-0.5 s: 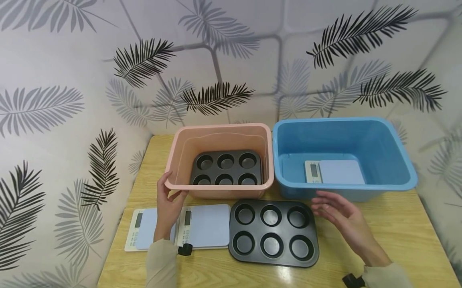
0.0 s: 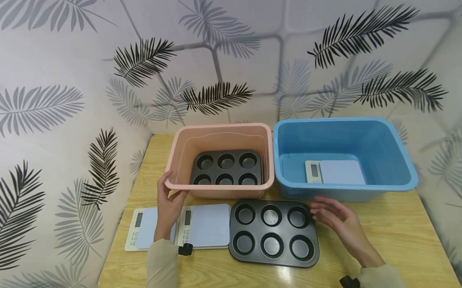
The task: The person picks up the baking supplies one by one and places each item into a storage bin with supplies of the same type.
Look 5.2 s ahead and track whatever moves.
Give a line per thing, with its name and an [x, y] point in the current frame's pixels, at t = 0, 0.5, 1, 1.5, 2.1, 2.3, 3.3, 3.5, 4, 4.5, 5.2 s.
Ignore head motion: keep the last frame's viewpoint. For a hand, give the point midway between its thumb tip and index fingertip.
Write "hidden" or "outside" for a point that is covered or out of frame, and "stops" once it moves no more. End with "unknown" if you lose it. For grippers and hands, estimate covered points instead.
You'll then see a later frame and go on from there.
dark gray six-cup muffin pan: [273, 231] [273, 231] [273, 231] [273, 231] [273, 231] [273, 232] [275, 233] [277, 232] [280, 231] [281, 232] [285, 232]
right hand: [311, 199] [311, 203] [312, 206] [313, 208] [309, 209] [308, 209] [302, 206] [303, 204] [308, 202] [310, 199] [318, 196]

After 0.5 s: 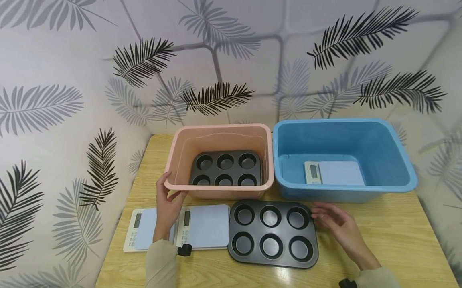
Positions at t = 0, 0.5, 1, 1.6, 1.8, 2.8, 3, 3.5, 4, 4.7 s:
dark gray six-cup muffin pan: [272, 232] [272, 232] [272, 232] [272, 232] [273, 232] [274, 234] [276, 233] [279, 232] [280, 233] [284, 233]
right hand: [310, 204] [311, 207] [312, 208] [308, 210] [307, 210] [301, 207] [303, 205] [307, 203] [309, 200] [317, 197]

